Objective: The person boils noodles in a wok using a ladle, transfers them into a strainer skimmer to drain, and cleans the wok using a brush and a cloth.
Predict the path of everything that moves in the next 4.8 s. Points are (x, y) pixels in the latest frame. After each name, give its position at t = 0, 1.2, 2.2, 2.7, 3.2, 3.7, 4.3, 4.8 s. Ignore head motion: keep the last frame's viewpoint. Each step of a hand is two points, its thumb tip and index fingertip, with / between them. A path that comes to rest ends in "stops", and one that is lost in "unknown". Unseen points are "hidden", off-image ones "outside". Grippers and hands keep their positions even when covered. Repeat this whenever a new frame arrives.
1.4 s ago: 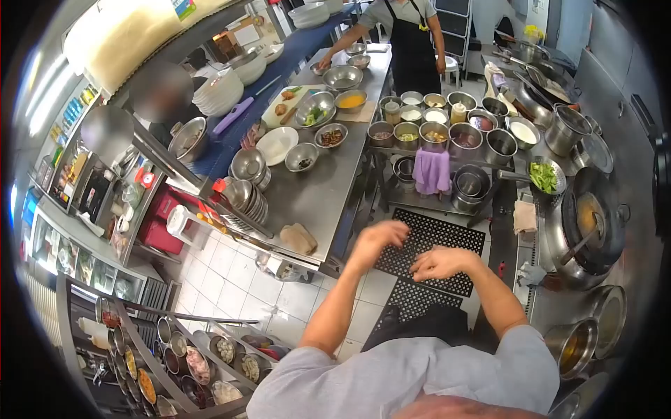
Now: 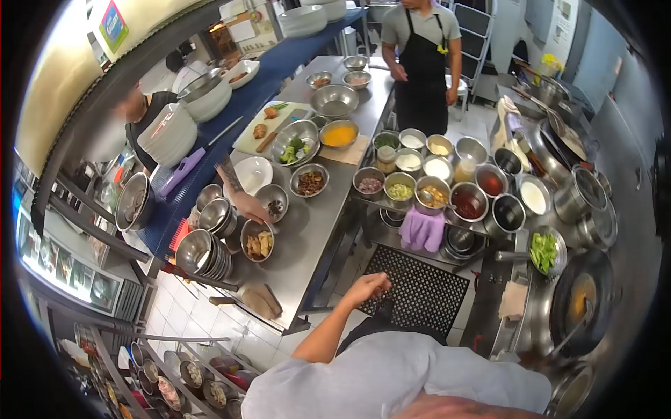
long steel ladle: (569, 335) (569, 335) (569, 335) (569, 335) (569, 335) (569, 335) (572, 321) (582, 319)
left hand: (385, 275)/(387, 285) (349, 312)/(351, 314) (397, 267)/(385, 269) (347, 244)/(361, 259) (384, 279)/(379, 277) (430, 298)/(427, 295) (447, 266)/(442, 270) (437, 256)/(432, 259)
right hand: (447, 344)/(447, 346) (336, 229)/(346, 237) (385, 239)/(390, 254) (374, 299)/(375, 301) (381, 264)/(382, 260) (559, 326)/(572, 330) (554, 338)/(553, 336) (565, 325)/(566, 324)

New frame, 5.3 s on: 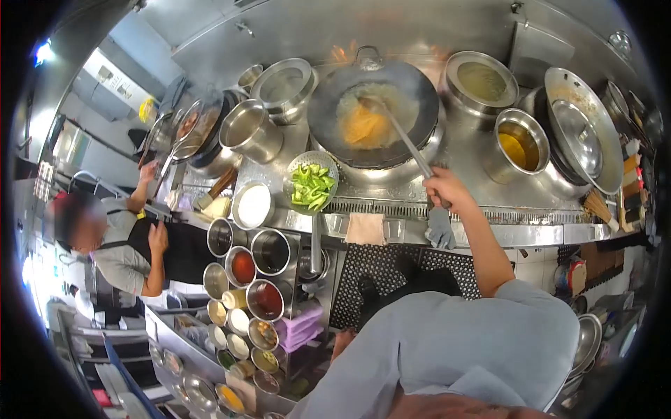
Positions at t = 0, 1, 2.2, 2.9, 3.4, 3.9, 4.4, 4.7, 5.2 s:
long steel ladle: (406, 141) (407, 147) hidden (396, 152) stops
perforated steel skimmer: (311, 182) (311, 182) (311, 182) (311, 182) (311, 182) (311, 182) (304, 183) (294, 173) (299, 176)
small steel bowl: hidden hidden hidden hidden (313, 274) (386, 229) (372, 202) (332, 184) (321, 182)
sliced green peppers: (311, 185) (311, 185) (311, 185) (311, 185) (311, 185) (311, 187) (296, 190) (294, 178) (317, 181)
left hand: (357, 332)/(354, 332) (352, 328)/(357, 330) outside outside (323, 311)/(320, 303) (308, 243)/(322, 245) (323, 264)/(321, 265) (324, 259)/(317, 258) (322, 262)/(307, 261)
right hand: (428, 185)/(426, 182) (413, 196)/(412, 188) (319, 389)/(312, 385) (300, 385)/(293, 377) (325, 263)/(325, 266) (410, 236)/(411, 227) (382, 211)/(386, 209) (335, 191)/(342, 184) (337, 188)/(340, 181)

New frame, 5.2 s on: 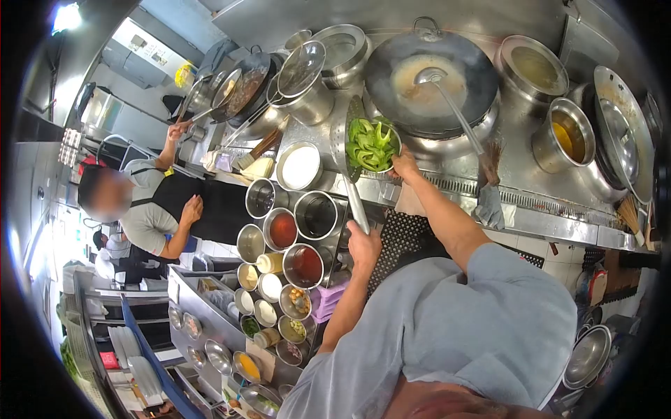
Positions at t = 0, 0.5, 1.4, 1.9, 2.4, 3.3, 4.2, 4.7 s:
perforated steel skimmer: (353, 138) (344, 136) (328, 142) (312, 155) (338, 158) (359, 150) stops
small steel bowl: (375, 147) (386, 154) (523, 171) (520, 182) stops
sliced green peppers: (371, 145) (383, 152) (523, 167) (520, 179) stops
left hand: (373, 229)/(357, 226) (366, 232)/(351, 230) (365, 229)/(357, 227) (353, 237)/(343, 234) (364, 230)/(360, 229) (375, 263)/(378, 263) (488, 229)/(482, 240) (530, 145)/(526, 138)
right hand: (392, 154)/(395, 148) (405, 164)/(407, 154) (527, 189)/(529, 183) (424, 180)/(425, 178) (390, 167)/(389, 164) (529, 183)/(532, 183) (560, 141)/(557, 140) (533, 80)/(529, 81)

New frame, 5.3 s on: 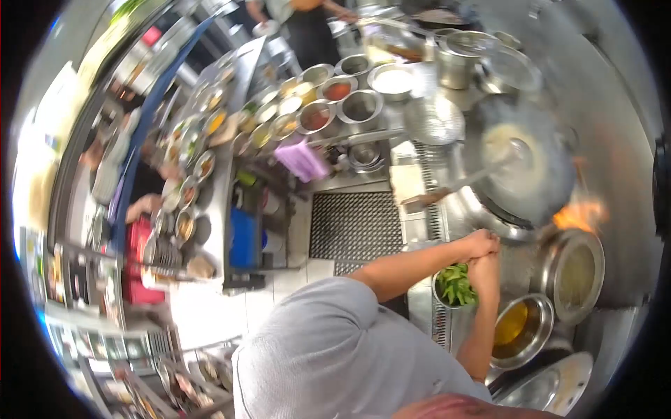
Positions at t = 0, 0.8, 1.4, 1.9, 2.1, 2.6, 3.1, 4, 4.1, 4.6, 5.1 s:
long steel ladle: (470, 180) (470, 180) (470, 180) (470, 180) (470, 180) (470, 180) (470, 180) (510, 181) (502, 166) (498, 182) (512, 179)
purple cloth: (303, 160) (303, 160) (288, 162) (296, 165) (290, 161) (298, 159) stops
brown folded cloth: (200, 267) (200, 267) (200, 267) (200, 267) (200, 267) (200, 267) (256, 219) (371, 177) (365, 160) (362, 144) (364, 198)
left hand: (499, 247)/(494, 247) (281, 282)/(280, 284) (281, 195)/(281, 193) (287, 152)/(290, 153) (268, 171)/(268, 166) (203, 231)/(195, 235) (297, 193)/(307, 197) (364, 156)/(381, 183) (358, 139)/(380, 167) (357, 120)/(380, 149) (364, 183)/(381, 196)
right hand: (473, 255)/(482, 241) (338, 222)/(346, 212) (285, 163)/(289, 161) (296, 161)/(300, 162) (293, 161)/(301, 164) (294, 221)/(300, 220) (430, 194)/(404, 180) (486, 191)/(496, 188) (473, 181)/(485, 178) (461, 205)/(485, 207) (487, 208)/(503, 204)

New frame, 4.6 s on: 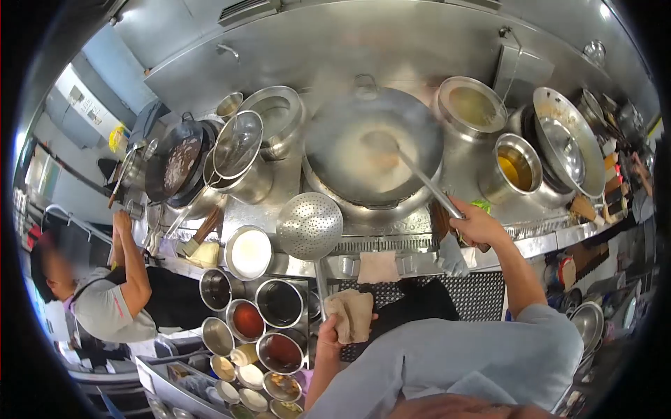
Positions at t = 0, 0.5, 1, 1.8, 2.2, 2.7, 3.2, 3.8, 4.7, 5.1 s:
long steel ladle: (423, 178) (408, 161) (429, 164) (434, 193) (419, 171) (417, 175) (443, 165) (407, 175) (506, 135) (506, 129)
brown folded cloth: (350, 314) (399, 315) (385, 324) (376, 327) (374, 323) (369, 334) (371, 325) (374, 326) (370, 324) (368, 330)
left hand: (332, 317)/(359, 295) (397, 315)/(402, 298) (383, 329)/(397, 308) (372, 331)/(381, 315) (372, 328)/(381, 311) (364, 339)/(371, 322) (370, 331)/(379, 314) (372, 328)/(379, 316) (365, 324)/(372, 312) (366, 335)/(369, 317)
right hand: (455, 221)/(451, 197) (441, 194)/(434, 177) (449, 197)/(442, 179) (472, 224)/(461, 205) (455, 201)/(445, 180) (459, 214)/(449, 193) (464, 197)/(457, 181) (452, 206)/(440, 188) (513, 149)/(513, 152) (521, 127)/(525, 131)

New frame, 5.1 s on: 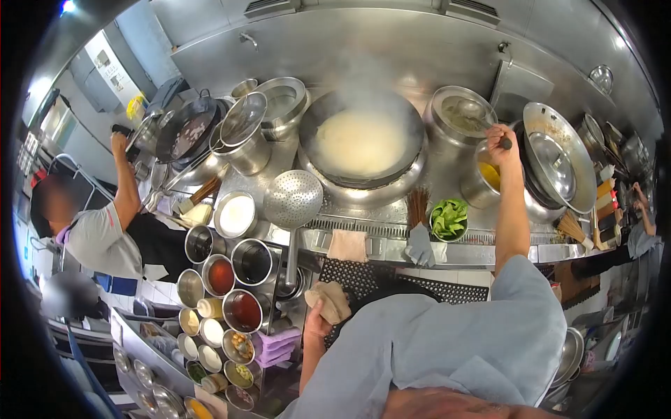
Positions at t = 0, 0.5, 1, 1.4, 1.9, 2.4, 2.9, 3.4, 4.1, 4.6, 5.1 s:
long steel ladle: (480, 126) (462, 142) (387, 158) (408, 167) (385, 170) (375, 200) (399, 208) (363, 217) (356, 210) (354, 206) (358, 180)
large black wok: (362, 135) (362, 135) (362, 135) (362, 134) (364, 134) (368, 141) (366, 151) (369, 153) (373, 151) (369, 150) (368, 148)
brown folded cloth: (328, 302) (323, 308) (314, 213) (343, 184) (341, 180) (331, 195) (327, 217) (328, 222) stops
left hand: (321, 300)/(330, 288) (315, 305)/(330, 295) (295, 203)/(315, 198) (339, 171)/(350, 176) (349, 178)/(351, 179) (336, 192)/(341, 193) (333, 214)/(336, 215) (336, 222)/(337, 222) (335, 219)/(334, 222) (333, 222)/(334, 224) (331, 223)/(332, 225)
right hand: (495, 124)/(498, 128) (486, 158)/(470, 156) (400, 195)/(397, 186) (417, 221)/(422, 199) (386, 200)/(390, 187) (372, 240)/(386, 221) (384, 257)/(402, 233) (361, 254)/(379, 230) (359, 254)/(374, 225) (356, 254)/(371, 225) (354, 240)/(372, 212)

